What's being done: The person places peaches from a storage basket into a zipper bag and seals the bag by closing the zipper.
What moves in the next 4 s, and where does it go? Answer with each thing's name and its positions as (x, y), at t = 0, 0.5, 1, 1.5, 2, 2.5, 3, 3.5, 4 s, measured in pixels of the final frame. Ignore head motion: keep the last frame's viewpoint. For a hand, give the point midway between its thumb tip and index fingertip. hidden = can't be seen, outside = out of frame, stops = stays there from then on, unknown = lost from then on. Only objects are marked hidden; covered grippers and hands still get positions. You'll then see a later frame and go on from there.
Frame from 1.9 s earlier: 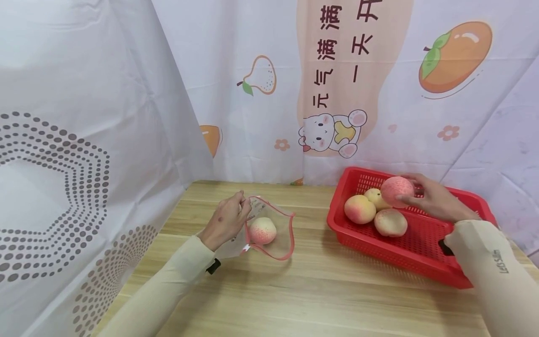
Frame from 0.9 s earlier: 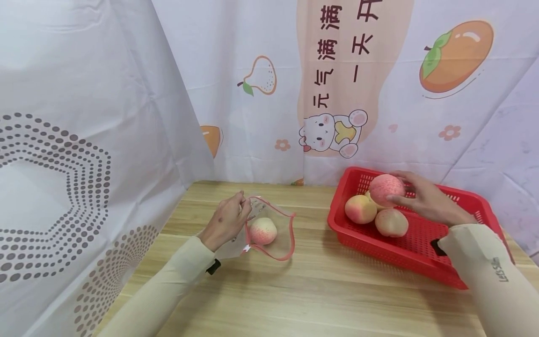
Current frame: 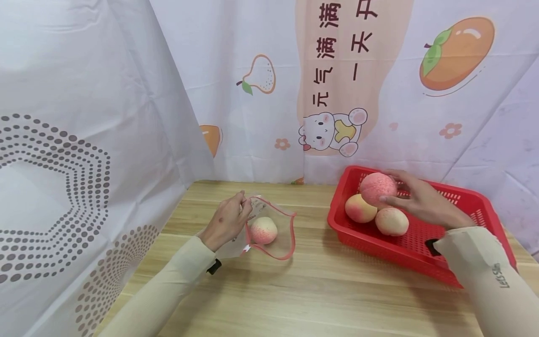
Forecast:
pink peach: (378, 189) (372, 190) (364, 193) (357, 196) (352, 202) (346, 207) (340, 212) (333, 217) (326, 221)
right hand: (381, 187) (376, 188) (367, 193) (359, 196) (353, 201) (345, 207) (340, 214) (333, 220) (327, 225)

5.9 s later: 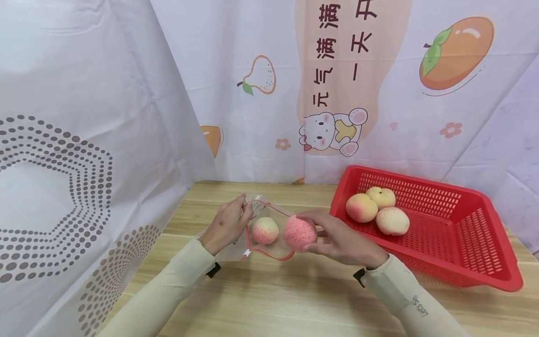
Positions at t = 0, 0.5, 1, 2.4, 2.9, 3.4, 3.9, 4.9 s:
pink peach: (300, 232) (294, 236) (289, 240) (275, 244) stops
right hand: (298, 237) (291, 240) (287, 244) (297, 232) (300, 233) (293, 246) (291, 251) (291, 254)

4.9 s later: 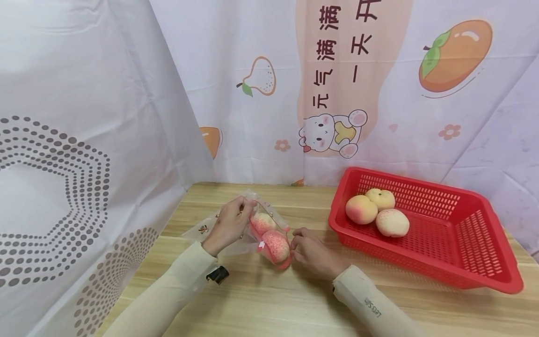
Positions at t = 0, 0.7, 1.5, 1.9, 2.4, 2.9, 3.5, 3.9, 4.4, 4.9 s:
clear zipper bag with pink rim: (248, 233) (252, 231) (251, 217) (248, 212) (245, 204) (242, 201) (256, 217) (259, 219) stops
pink peach: (275, 247) (270, 241) (259, 232) (249, 228) (247, 226) (245, 225) (246, 215) stops
pale peach with pink blush: (263, 226) (259, 225) (255, 218) hidden hidden hidden (240, 238) (237, 241) stops
left hand: (250, 210) (241, 203) (233, 191) (225, 185) (217, 176) (213, 170) (236, 190) (242, 197) (246, 200) (244, 202)
right hand: (291, 257) (285, 239) (279, 220) (278, 208) (275, 194) (277, 188) (298, 218) (309, 217) (321, 213) (334, 206)

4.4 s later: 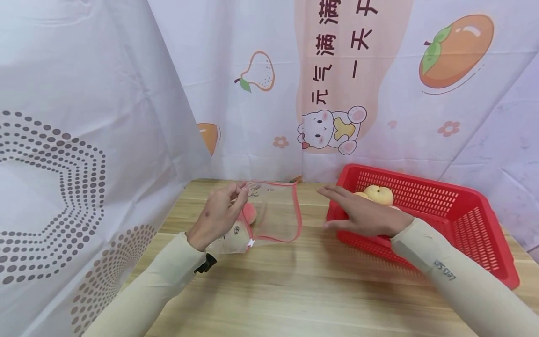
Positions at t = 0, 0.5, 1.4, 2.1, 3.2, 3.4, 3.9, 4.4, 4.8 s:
right hand: (320, 211) (332, 204) (351, 197) (360, 194) (378, 193) (384, 192) (388, 197) (394, 205) (395, 213)

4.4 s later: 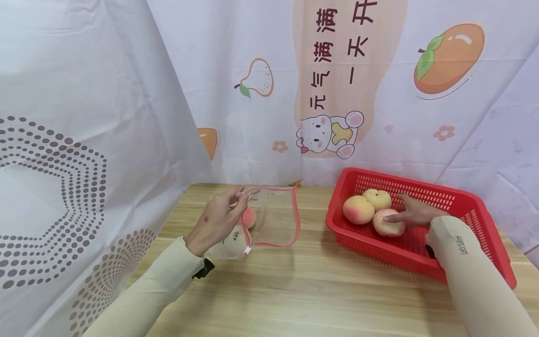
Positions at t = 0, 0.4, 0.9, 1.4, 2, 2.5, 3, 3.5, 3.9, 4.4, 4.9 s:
pale peach with pink blush: (388, 223) (389, 223) (389, 222) (390, 220) (390, 212) (385, 204) (376, 201) (372, 200) (366, 200) (359, 199) (351, 202)
right hand: (392, 209) (393, 216) (389, 218) (389, 216) (390, 207) (385, 200) (376, 198) (372, 197) (366, 197) (359, 197) (351, 200)

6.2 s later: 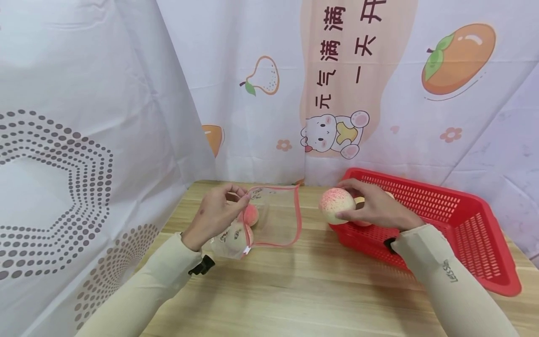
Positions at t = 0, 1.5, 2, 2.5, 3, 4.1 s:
pale peach with pink blush: (337, 206) (311, 211) (303, 216) (274, 242) (259, 234) (259, 234)
right hand: (336, 205) (308, 212) (298, 217) (291, 215) (332, 201) (349, 195)

